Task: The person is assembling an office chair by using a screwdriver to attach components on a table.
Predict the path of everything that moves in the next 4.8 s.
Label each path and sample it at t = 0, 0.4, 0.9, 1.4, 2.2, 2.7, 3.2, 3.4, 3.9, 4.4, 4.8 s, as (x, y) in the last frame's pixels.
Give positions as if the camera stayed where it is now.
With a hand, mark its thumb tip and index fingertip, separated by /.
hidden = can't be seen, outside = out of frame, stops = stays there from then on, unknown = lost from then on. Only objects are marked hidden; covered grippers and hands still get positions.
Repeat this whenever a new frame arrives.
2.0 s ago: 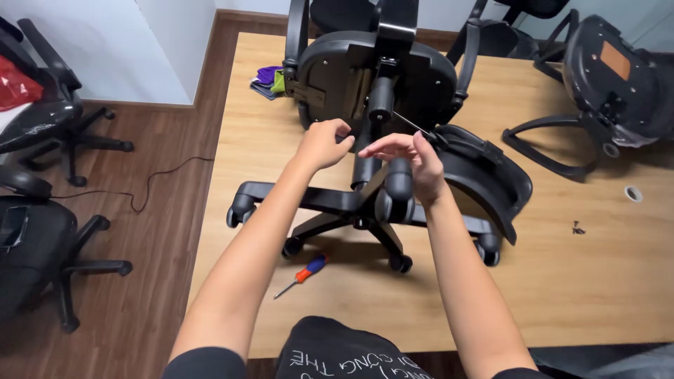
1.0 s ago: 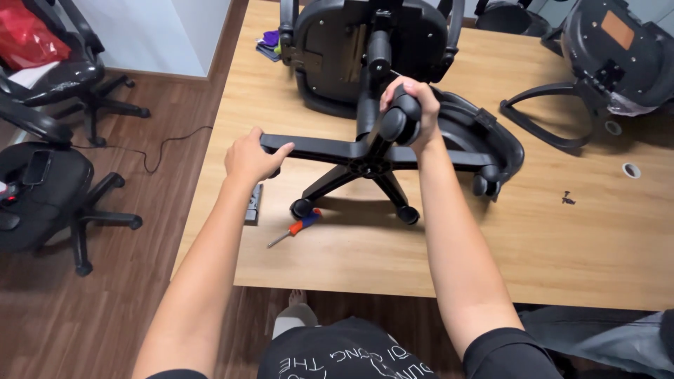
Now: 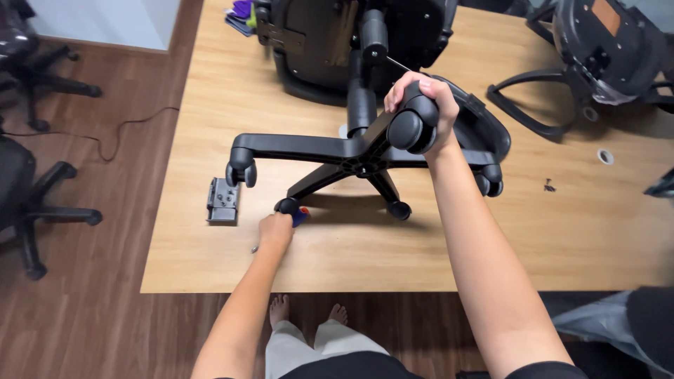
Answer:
orange and blue screwdriver: (294, 221) (294, 223) (309, 197) (265, 145) (312, 80) (366, 49) (370, 79) (371, 101) (377, 99) (378, 104) (371, 103)
black five-leg wheeled chair base: (363, 162) (352, 166) (353, 169) (356, 182) (362, 177) (349, 173) stops
left hand: (289, 226)/(286, 227) (288, 224)/(288, 223) (312, 205)/(304, 193) (276, 156)/(257, 138) (320, 89)/(306, 83) (356, 75)/(366, 69) (359, 76)/(351, 70) (357, 90)/(362, 94) (369, 84)/(372, 81) (370, 89)/(373, 86) (366, 87)/(370, 86)
right hand: (425, 86)/(398, 102) (427, 87)/(395, 104) (421, 85)/(391, 101) (409, 96)/(386, 115) (409, 70)/(395, 92) (368, 70)/(359, 62) (375, 91)/(367, 97) (374, 103)/(362, 110) (378, 103)/(368, 111) (380, 109)/(367, 115) (368, 109)/(363, 121)

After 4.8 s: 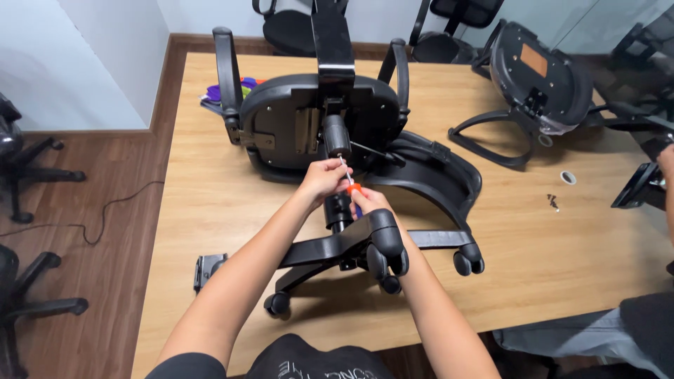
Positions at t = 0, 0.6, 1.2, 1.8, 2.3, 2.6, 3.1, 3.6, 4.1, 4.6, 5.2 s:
left hand: (346, 165)/(349, 163) (344, 162)/(348, 166) (339, 166)/(343, 162) (341, 161)/(345, 157) (355, 176)/(342, 167) (353, 177)/(344, 167) (351, 176)/(342, 168) (349, 173)/(341, 167) (346, 173)/(343, 172) (353, 181)/(340, 187) (348, 179)/(350, 177)
right hand: (351, 190)/(348, 200) (354, 182)/(340, 191) (343, 187)/(341, 197) (354, 183)/(341, 191) (349, 187)/(346, 204) (347, 187)/(342, 202) (344, 187)/(347, 205) (340, 185)/(336, 196) (342, 187)/(336, 193) (337, 194)/(340, 206) (342, 201)/(343, 204)

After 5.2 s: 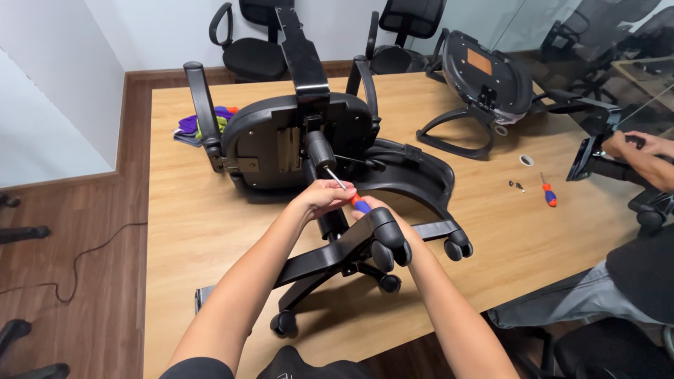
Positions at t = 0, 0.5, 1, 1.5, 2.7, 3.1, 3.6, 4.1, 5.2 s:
orange and blue screwdriver: (354, 198) (352, 194) (351, 197) (350, 202) (378, 177) (384, 174) (368, 177) stops
black five-leg wheeled chair base: (347, 259) (347, 259) (347, 259) (347, 259) (368, 249) (373, 242) (378, 238) (383, 238) (388, 239)
left hand: (352, 190)/(353, 188) (356, 182)/(350, 197) (355, 186)/(345, 199) (355, 194)/(345, 204) (335, 264)/(324, 266) (345, 248)/(361, 237) (353, 242)/(345, 224) (397, 212)/(351, 207) (392, 184)/(375, 203)
right hand: (352, 212)/(351, 215) (358, 198)/(353, 214) (350, 212)/(345, 211) (348, 214)/(345, 215) (383, 178)/(374, 184) (384, 173)/(380, 187) (367, 170)/(360, 181) (372, 162)/(361, 176) (365, 169)/(361, 178)

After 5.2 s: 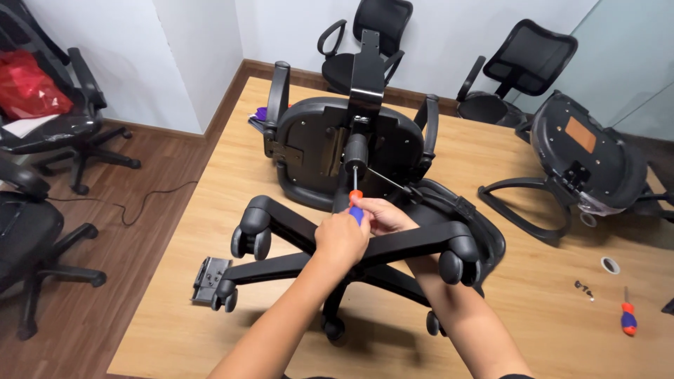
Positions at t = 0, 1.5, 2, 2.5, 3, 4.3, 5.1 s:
left hand: (372, 218)/(351, 231) (351, 226)/(352, 222) (356, 229)/(347, 224) (354, 220)/(345, 218) (361, 204)/(360, 216) (354, 228)/(343, 221) (349, 207)/(356, 220)
right hand: (359, 196)/(353, 204) (351, 201)/(342, 197) (351, 200)/(341, 200) (354, 200)/(342, 198) (356, 197)/(338, 189) (358, 147)/(341, 163) (356, 147)/(333, 165)

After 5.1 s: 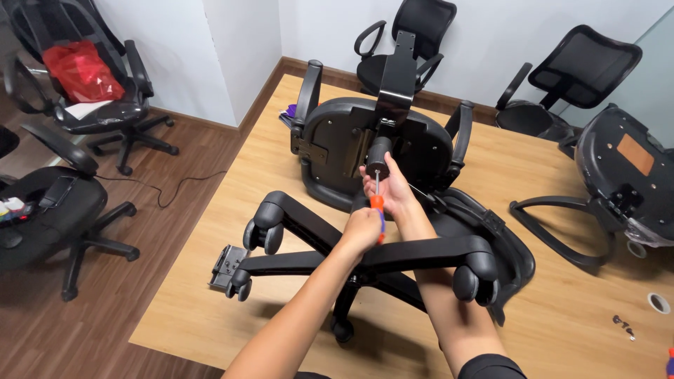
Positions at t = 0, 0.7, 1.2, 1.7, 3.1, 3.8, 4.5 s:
left hand: (377, 213)/(382, 227) (381, 212)/(363, 210) (368, 205)/(382, 214) (382, 213)/(371, 214) (388, 231)/(365, 208) (373, 218)/(362, 207) (382, 223)/(365, 207)
right hand: (389, 152)/(364, 168) (377, 189)/(370, 189) (376, 188)/(373, 192) (373, 187)/(375, 193) (376, 183)/(368, 183) stops

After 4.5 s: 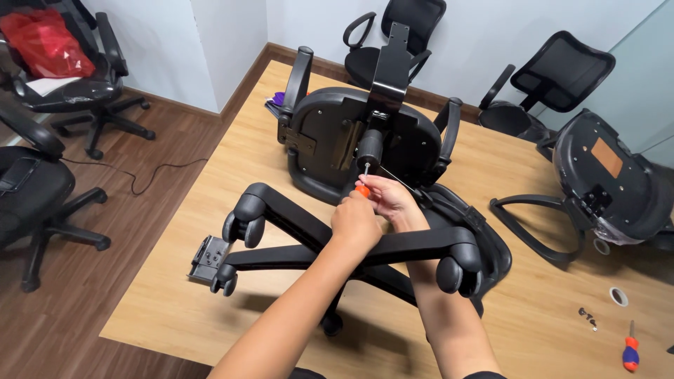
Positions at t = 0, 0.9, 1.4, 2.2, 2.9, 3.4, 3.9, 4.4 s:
left hand: (374, 220)/(357, 202) (366, 215)/(358, 206) (369, 226)/(355, 210) (380, 208)/(368, 210) (382, 214)/(375, 217) (366, 210)/(354, 207) (366, 216)/(352, 204) (374, 204)/(373, 213)

